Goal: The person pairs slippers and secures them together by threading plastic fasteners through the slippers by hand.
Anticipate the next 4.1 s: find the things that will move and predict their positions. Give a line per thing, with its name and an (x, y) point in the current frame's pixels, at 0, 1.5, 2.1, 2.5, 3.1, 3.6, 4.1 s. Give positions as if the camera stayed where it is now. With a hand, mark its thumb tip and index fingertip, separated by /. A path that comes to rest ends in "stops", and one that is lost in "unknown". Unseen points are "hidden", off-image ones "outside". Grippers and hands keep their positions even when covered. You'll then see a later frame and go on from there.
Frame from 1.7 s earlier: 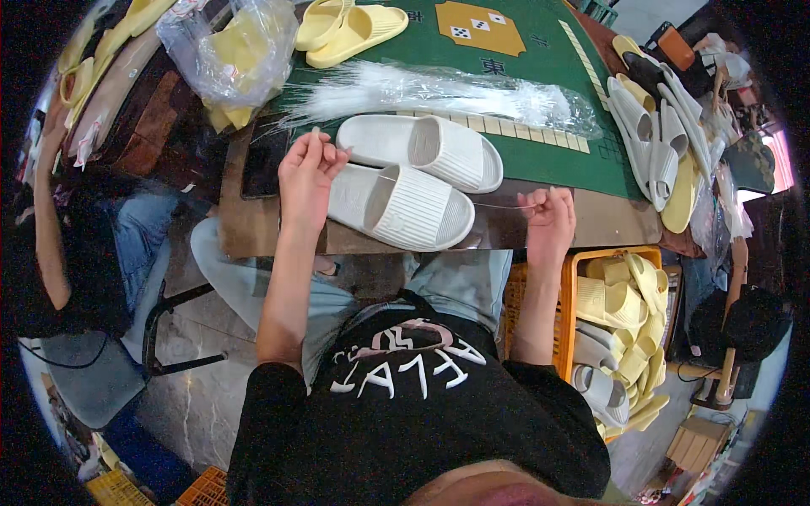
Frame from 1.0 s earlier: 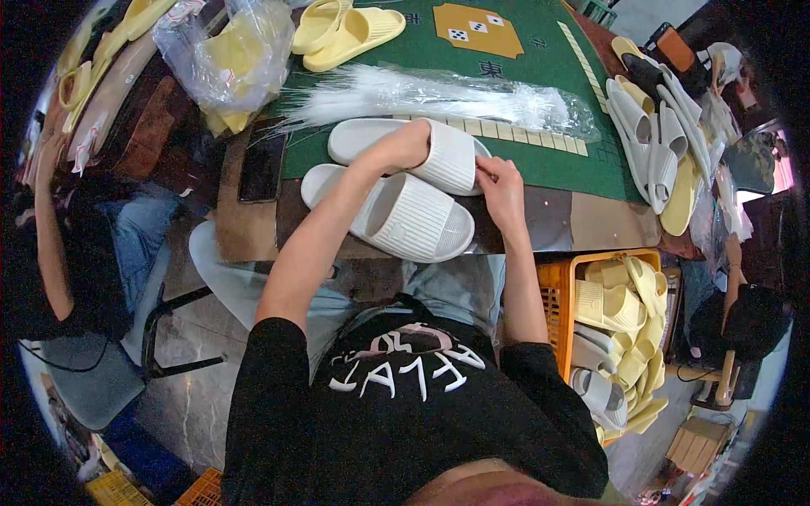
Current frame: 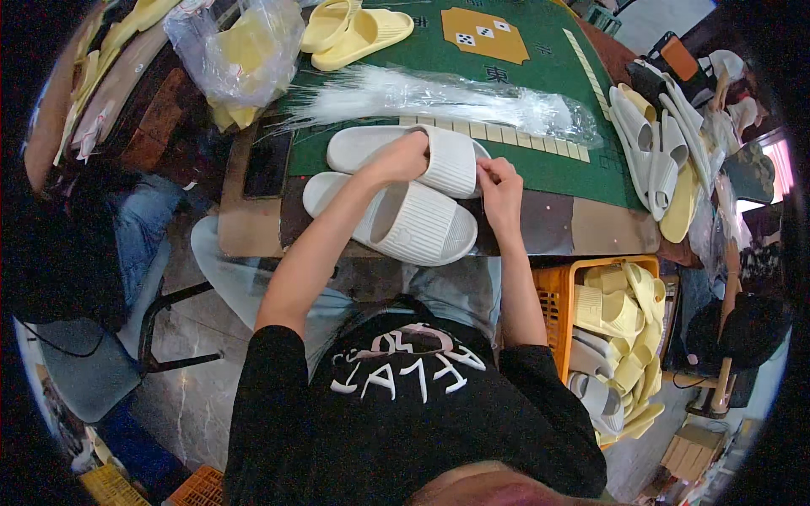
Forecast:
light grey slipper: (424, 161) (399, 157) (399, 157) (399, 157) (399, 157) (399, 157) (418, 167)
thin clear plastic fastener: (476, 166) (493, 160) (487, 164) (485, 165) (492, 172) (494, 176) hidden
left hand: (431, 161)/(437, 156) (483, 157)/(481, 164) (479, 151)/(484, 163) (480, 156)/(482, 160) (488, 169)/(484, 168) (481, 175)/(480, 171) (403, 210)/(414, 189)
right hand: (478, 170)/(478, 161) (497, 165)/(501, 158) (488, 174)/(488, 175) (483, 171)/(484, 174) (491, 176)/(488, 176) (487, 175)/(484, 178) (525, 187)/(517, 184)

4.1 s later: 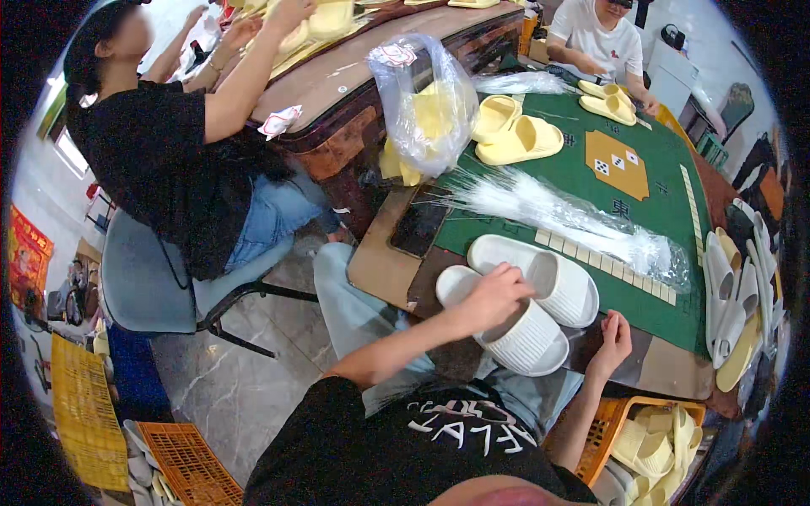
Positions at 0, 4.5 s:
light grey slipper: (538, 276) (333, 32)
light grey slipper: (509, 328) (373, 38)

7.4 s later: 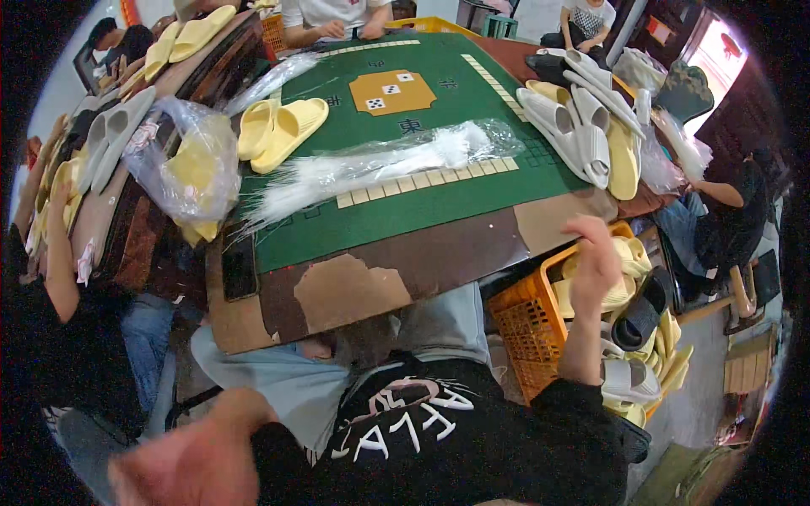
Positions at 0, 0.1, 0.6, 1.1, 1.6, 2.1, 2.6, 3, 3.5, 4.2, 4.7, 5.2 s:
yellow slipper: hidden hidden (619, 250) (628, 251) (464, 185) (396, 276) (366, 238) (362, 281) (394, 306) (357, 298) (361, 274) (361, 274)
yellow slipper: hidden hidden (640, 255) (655, 246) (502, 269) (323, 265) (300, 255) (425, 259) (459, 254) (393, 223) (375, 215) (366, 218)
right hand: (588, 235)/(581, 229) (580, 222)/(577, 218) (613, 264)/(630, 260) (641, 255)/(642, 257) (534, 258)/(529, 206) (435, 264)/(421, 223) (442, 249)/(435, 206) (451, 229)/(436, 218) (468, 220)/(455, 215) (449, 199)/(440, 191) (435, 196)/(427, 185) (428, 198)/(421, 191)

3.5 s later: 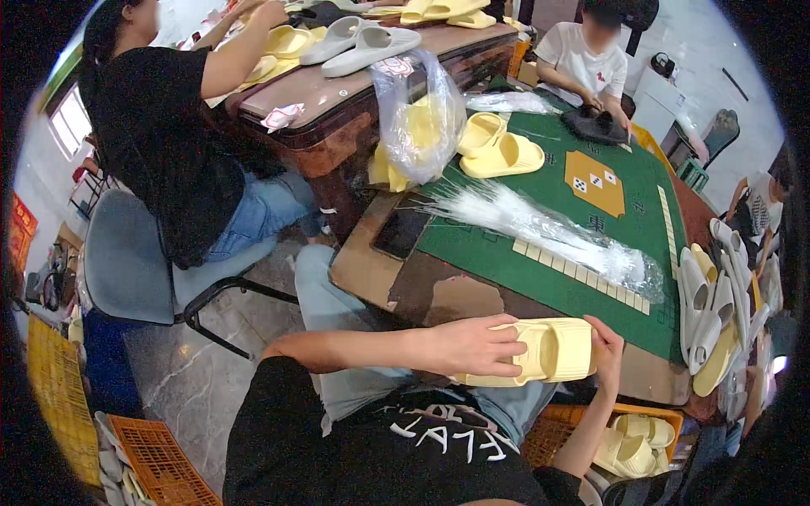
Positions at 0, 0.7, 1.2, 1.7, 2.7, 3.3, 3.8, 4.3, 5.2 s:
yellow slipper: (513, 352) (484, 326) (499, 310) stops
yellow slipper: (568, 349) (539, 290) (533, 275) (526, 272) stops
thin clear plastic fastener: hidden hidden hidden hidden (483, 180) (463, 184) (429, 196) (444, 268) (412, 261)
left hand: (492, 367)/(515, 368) (516, 326)/(491, 318) (499, 251)/(500, 255) (527, 220)/(528, 218) (481, 165)/(481, 172) (440, 159)/(442, 164) (404, 162)/(409, 166) (435, 264)/(435, 261) (409, 225)/(418, 233)
right hand: (592, 329)/(586, 318) (589, 303)/(586, 292) (583, 294)/(583, 281) (578, 291)/(577, 283) (577, 289)/(576, 279) (575, 287)/(575, 279) (581, 288)/(580, 278) (552, 313)/(553, 302) (553, 338)/(555, 330)

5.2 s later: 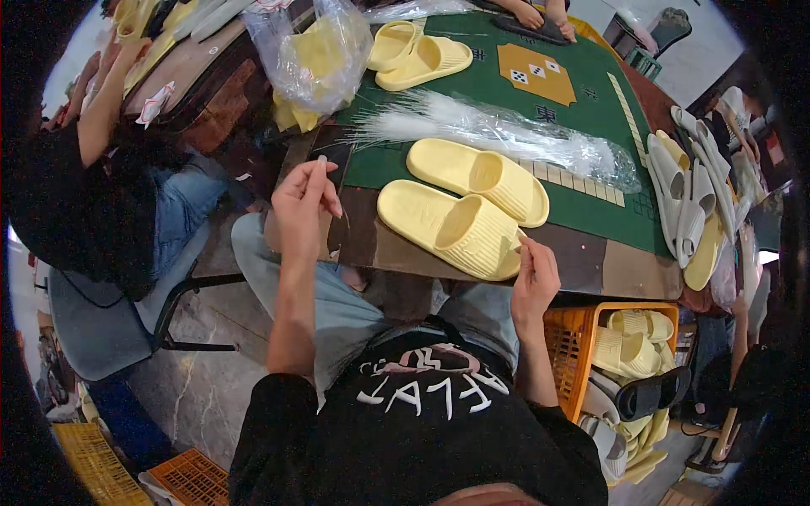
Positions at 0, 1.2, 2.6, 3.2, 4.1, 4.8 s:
thin clear plastic fastener: (339, 202) (342, 164) (438, 218) (459, 217) (473, 248) (499, 206)
left hand: (323, 164)/(338, 169) (302, 152)/(314, 147) (439, 202)/(439, 201) (458, 219)/(466, 211) (446, 196)/(449, 203) (449, 165)/(446, 170)
right hand: (524, 250)/(525, 240) (513, 256)/(512, 246) (502, 265)/(503, 251) (497, 267)/(503, 257) (519, 294)/(521, 293) (584, 224)/(583, 237)

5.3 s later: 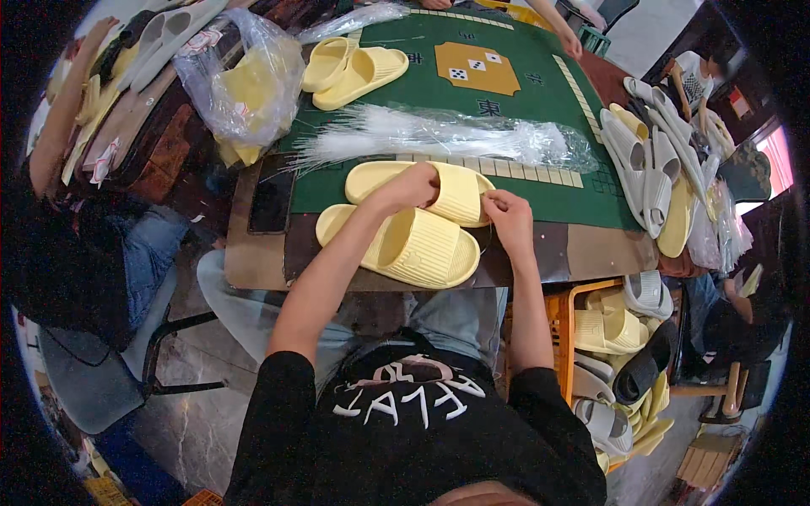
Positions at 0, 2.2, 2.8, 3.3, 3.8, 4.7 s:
yellow slipper: (433, 192) (405, 185) stops
thin clear plastic fastener: (478, 197) (489, 191) (491, 194) (489, 193) (489, 194) (496, 200)
left hand: (432, 194)/(438, 198) (485, 182)/(480, 191) (488, 187)/(481, 193) (488, 189)/(481, 195) (487, 188)/(480, 193) (489, 213)/(483, 204)
right hand: (488, 196)/(486, 196) (496, 203)/(494, 202) (491, 203)/(487, 200) (489, 205)/(485, 200) (490, 205)/(484, 200) (492, 203)/(488, 215)

